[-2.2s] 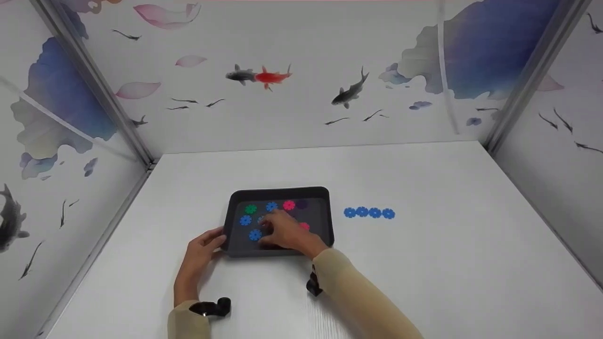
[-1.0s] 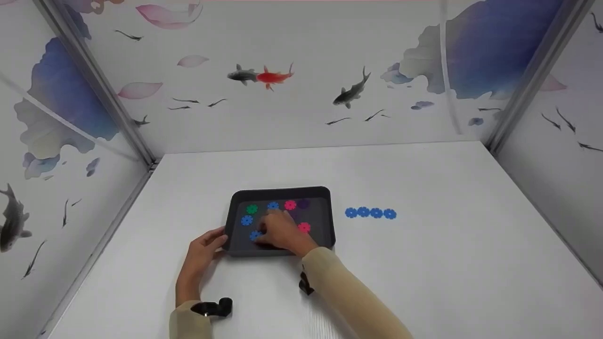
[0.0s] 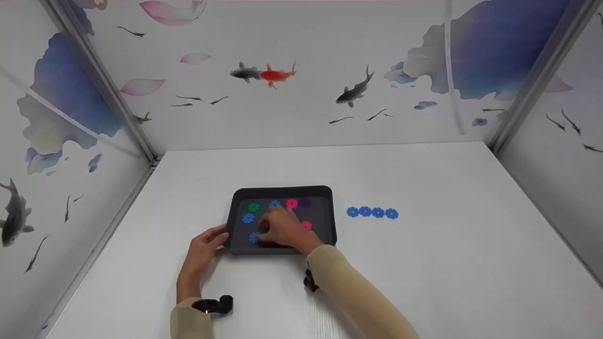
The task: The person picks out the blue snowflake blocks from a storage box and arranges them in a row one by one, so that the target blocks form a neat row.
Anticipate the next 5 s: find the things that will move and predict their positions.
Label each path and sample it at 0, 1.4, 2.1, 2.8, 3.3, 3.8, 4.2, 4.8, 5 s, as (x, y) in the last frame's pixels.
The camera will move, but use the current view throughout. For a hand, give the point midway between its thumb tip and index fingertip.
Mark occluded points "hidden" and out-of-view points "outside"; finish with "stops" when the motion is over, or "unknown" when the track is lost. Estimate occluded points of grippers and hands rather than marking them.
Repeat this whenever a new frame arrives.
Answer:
blue snowflake block: (255, 237) (263, 233) (290, 213) (334, 203) (365, 202) (383, 208) (396, 209) (405, 214) (405, 214)
right hand: (264, 233) (268, 234) (296, 214) (338, 207) (367, 206) (386, 211) (400, 212) (408, 215) (408, 215)

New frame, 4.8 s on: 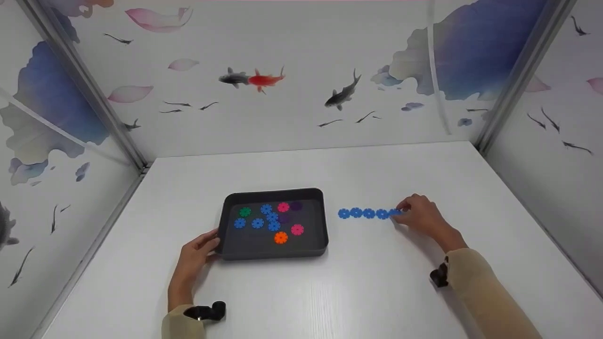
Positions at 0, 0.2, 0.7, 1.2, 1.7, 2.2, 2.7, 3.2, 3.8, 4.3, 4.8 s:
right hand: (398, 215) (398, 215) (400, 215) (392, 208) (366, 205) (334, 209) (306, 214) (292, 221) (280, 225) stops

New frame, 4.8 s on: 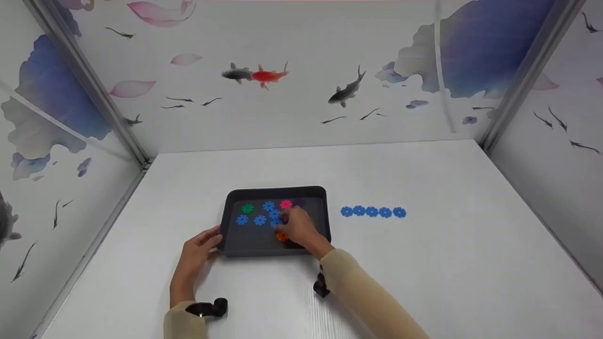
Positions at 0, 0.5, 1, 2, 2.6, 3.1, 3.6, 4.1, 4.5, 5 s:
blue snowflake block: (275, 222) (275, 222) (274, 224) (271, 223) (272, 223) (271, 226) (273, 226) (279, 224) (286, 220) (305, 202)
right hand: (282, 222) (281, 224) (280, 225) (279, 225) (279, 225) (278, 227) (280, 227) (286, 225) (293, 221) (312, 206)

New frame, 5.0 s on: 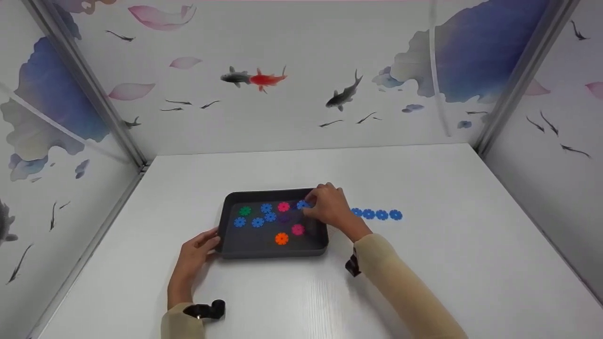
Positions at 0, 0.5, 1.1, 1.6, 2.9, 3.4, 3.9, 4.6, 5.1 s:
blue snowflake block: (302, 204) (330, 199) (367, 201) (391, 205) (408, 215) stops
right hand: (309, 208) (335, 202) (372, 205) (396, 208) (412, 213) (394, 192) (361, 191) (319, 198) (292, 207)

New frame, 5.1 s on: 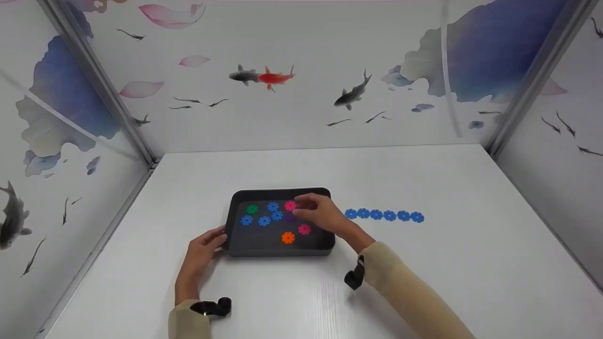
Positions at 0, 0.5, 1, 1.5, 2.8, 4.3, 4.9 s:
right hand: (299, 207) (281, 214) (267, 217) (256, 221) (252, 220) (252, 225) (252, 227)

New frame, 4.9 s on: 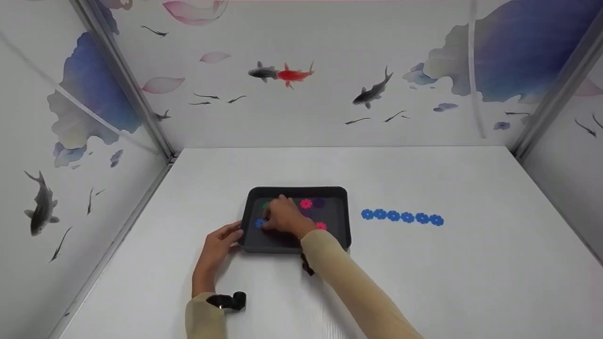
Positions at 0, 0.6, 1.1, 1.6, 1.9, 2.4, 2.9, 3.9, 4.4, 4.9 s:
blue snowflake block: (260, 223) (264, 217) (274, 211) (294, 210) (307, 213) (332, 213) (358, 211) (415, 200) (438, 203) (451, 211)
right hand: (268, 223) (270, 218) (281, 214) (300, 213) (315, 216) (340, 217) (364, 215) (420, 204) (443, 206) (455, 214)

